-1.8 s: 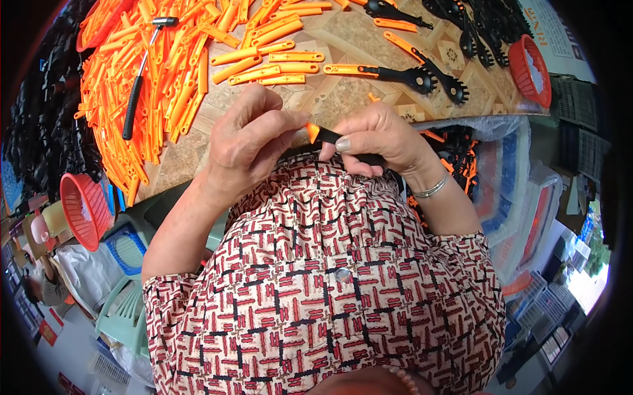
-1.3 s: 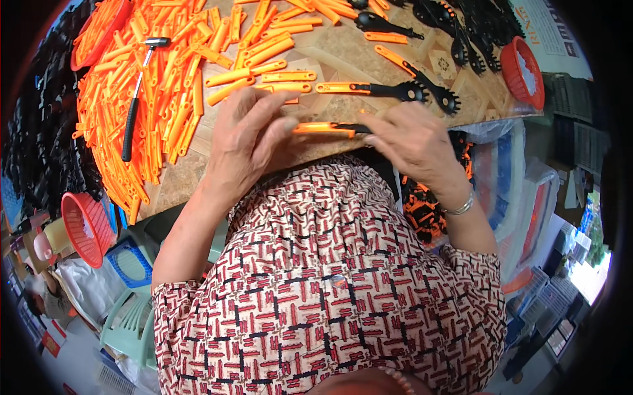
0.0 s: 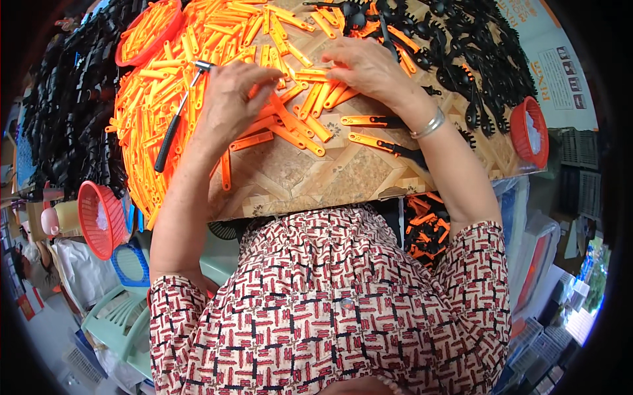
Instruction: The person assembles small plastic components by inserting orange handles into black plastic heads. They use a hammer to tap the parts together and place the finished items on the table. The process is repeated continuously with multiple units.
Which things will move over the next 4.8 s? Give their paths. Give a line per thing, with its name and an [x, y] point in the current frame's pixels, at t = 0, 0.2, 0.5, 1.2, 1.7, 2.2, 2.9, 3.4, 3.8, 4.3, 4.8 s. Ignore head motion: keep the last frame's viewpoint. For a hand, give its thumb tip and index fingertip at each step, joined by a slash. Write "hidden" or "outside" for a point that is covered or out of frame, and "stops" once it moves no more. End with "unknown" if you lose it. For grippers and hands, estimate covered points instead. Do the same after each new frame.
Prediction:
black pasta server head: hidden hidden hidden [394, 28] [354, 98] [346, 140] [345, 164] [333, 171] [359, 142] [384, 115] [422, 127]
orange plastic handle: hidden hidden hidden [294, 75] [303, 104] [304, 124] [315, 145] [311, 158] [325, 177] [354, 116] [361, 116]
left hand: [273, 85]/[275, 77] [255, 42]/[262, 36] [276, 44]/[282, 35] [296, 81]/[295, 72] [301, 106]/[307, 86] [300, 122]/[305, 107] [304, 141]/[305, 131] [300, 164]/[298, 153] [311, 187]/[316, 175] [289, 43]/[295, 31] [288, 47]/[304, 39]
right hand: [330, 67]/[332, 57] [359, 53]/[362, 47] [419, 45]/[418, 41] [392, 33]/[388, 24] [350, 99]/[343, 92] [330, 130]/[329, 114] [334, 153]/[332, 139] [329, 172]/[341, 160] [329, 187]/[336, 178] [386, 119]/[398, 107] [359, 27]/[366, 10]

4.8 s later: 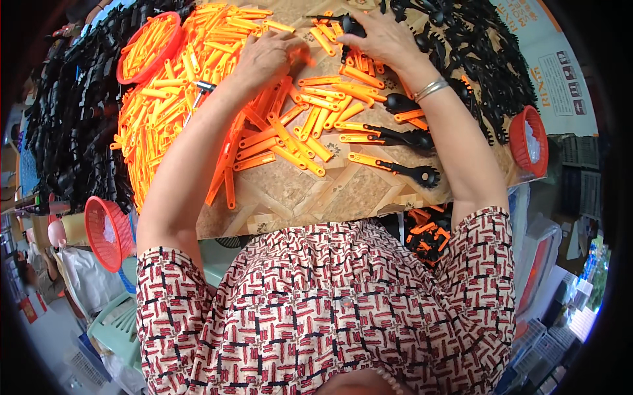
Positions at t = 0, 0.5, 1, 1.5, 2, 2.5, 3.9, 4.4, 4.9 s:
black pasta server head: hidden [407, 45] [425, 55] [424, 83] [412, 129] [388, 170] [375, 153] [398, 152] [398, 152]
orange plastic handle: hidden hidden hidden hidden [346, 76] [345, 141] [339, 156] stops
left hand: [283, 55]/[299, 46] [330, 37]/[346, 31] [308, 49]/[314, 48] [332, 51]/[326, 46] [330, 77]/[327, 66] [325, 132]/[334, 120] [285, 90]/[275, 86] [347, 86]/[350, 68] [337, 64]/[329, 52]
right hand: [352, 32]/[359, 14] [416, 48]/[405, 31] [436, 57]/[427, 38] [419, 68]/[408, 66] [391, 107]/[377, 107] [363, 145]/[353, 143] [379, 151]/[379, 134] [417, 66]/[410, 58] [398, 20]/[395, 20]

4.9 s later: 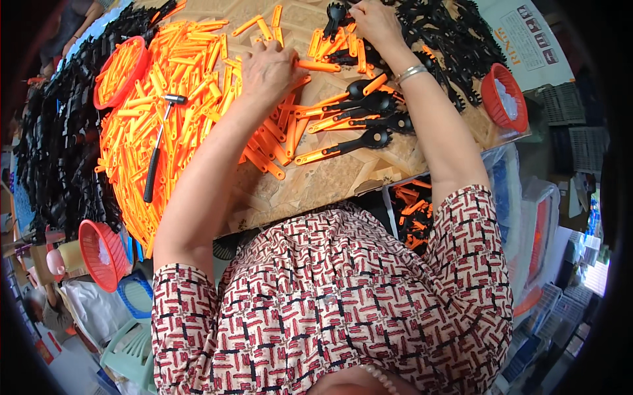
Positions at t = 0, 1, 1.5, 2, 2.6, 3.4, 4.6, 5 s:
black pasta server head: [350, 10] [301, 93] [309, 136] [294, 165] [300, 198] [358, 141] [377, 150] [377, 150]
orange plastic handle: [315, 66] [275, 87] [257, 137] [279, 167] [289, 200] [316, 139] [320, 147] [320, 147]
left hand: [300, 67]/[291, 57] [282, 75]/[285, 66] [265, 134]/[263, 124] [272, 164]/[276, 151] [284, 202]/[287, 185] [233, 139]/[231, 121] [237, 103]/[235, 84] [233, 117]/[231, 96]
right hand: [357, 15]/[354, 15] [286, 84]/[282, 75] [298, 126]/[303, 139] [295, 165]/[302, 163] [305, 202]/[307, 195] [372, 142]/[366, 123] [346, 37]/[352, 31] [323, 39]/[319, 32]

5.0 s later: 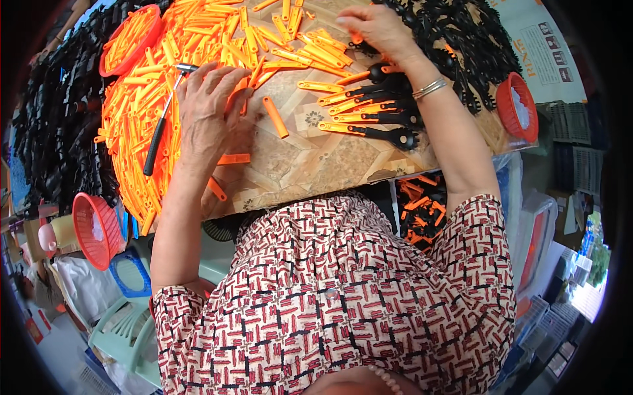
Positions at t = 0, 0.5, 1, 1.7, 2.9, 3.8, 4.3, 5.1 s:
black spoon head: hidden hidden hidden [369, 11] [318, 117] [328, 163] [337, 156] [351, 146]
orange plastic handle: hidden hidden hidden [311, 52] [309, 127] [319, 168] [324, 162] [331, 134]
left hand: [246, 91]/[246, 70] [306, 68]/[314, 58] [324, 47]/[327, 39] [292, 48]/[290, 50] [293, 116]/[294, 109] [305, 167]/[311, 155] [306, 162]/[311, 154] [349, 40]/[353, 31]
right hand: [344, 24]/[339, 17] [371, 29]/[365, 20] [406, 23]/[401, 20] outside [322, 116]/[319, 109] [320, 173]/[328, 162] [326, 171]/[335, 163] [351, 148]/[350, 141]

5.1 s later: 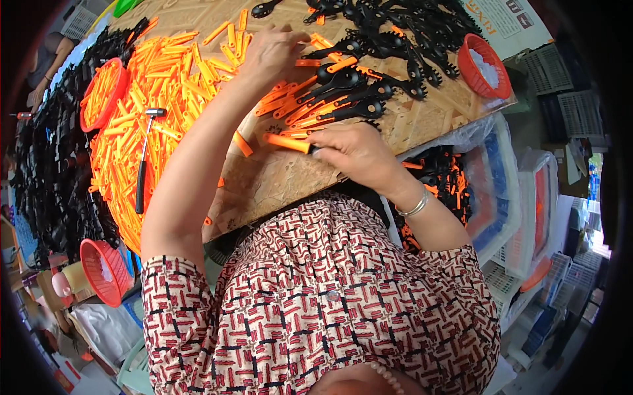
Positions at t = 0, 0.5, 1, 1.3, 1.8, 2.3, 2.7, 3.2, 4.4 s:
black spoon head: [318, 150] [317, 136] stops
orange plastic handle: [288, 143] [260, 137] stops
black pasta server head: hidden hidden hidden [356, 23] [306, 119] [311, 129] [306, 136] [302, 142] [341, 145]
orange plastic handle: hidden [293, 46] [282, 40] [259, 47] [266, 108] [262, 121] [268, 133] [287, 147] [302, 143]
left hand: [302, 49]/[304, 39] [287, 50]/[278, 46] [281, 49]/[277, 38] [265, 49]/[262, 40] [259, 110]/[250, 105] [259, 130]/[260, 111] [260, 137]/[264, 126] [275, 152]/[277, 143] [237, 90]/[231, 85]
right hand: [321, 152]/[319, 146] [350, 50]/[349, 44] [364, 14]/[360, 6] [353, 20]/[352, 19] [288, 107]/[283, 121] [292, 125]/[292, 137] [292, 137]/[297, 149] [308, 152]/[306, 148] [352, 152]/[355, 128]

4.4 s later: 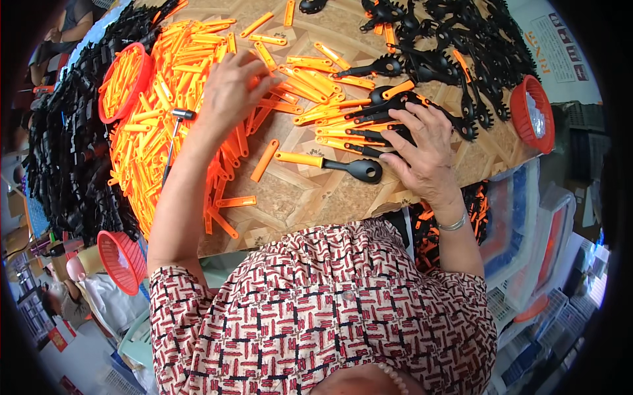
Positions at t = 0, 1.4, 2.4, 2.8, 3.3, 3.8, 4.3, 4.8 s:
black pasta server head: [378, 153] [392, 139] stops
orange plastic handle: [338, 144] hidden hidden [336, 119] stops
black pasta server head: hidden [359, 154] [353, 159] [341, 173] [336, 189] [330, 198] [337, 190] [350, 151]
orange plastic handle: hidden [301, 43] [299, 123] [298, 172] [317, 189] [320, 196] [325, 189] [318, 147]
left hand: [271, 79]/[265, 73] [289, 49]/[287, 34] [287, 50]/[270, 46] [298, 174]/[299, 160] [303, 191]/[312, 182] [307, 200]/[308, 194] [313, 194]/[315, 183] [289, 86]/[289, 67]
right hand: [386, 159]/[392, 136] [358, 159]/[352, 160] [346, 147]/[334, 150] [338, 170]/[335, 183] [333, 190]/[325, 194] [338, 206]/[348, 204] [342, 193]/[339, 189] [359, 160]/[356, 142]

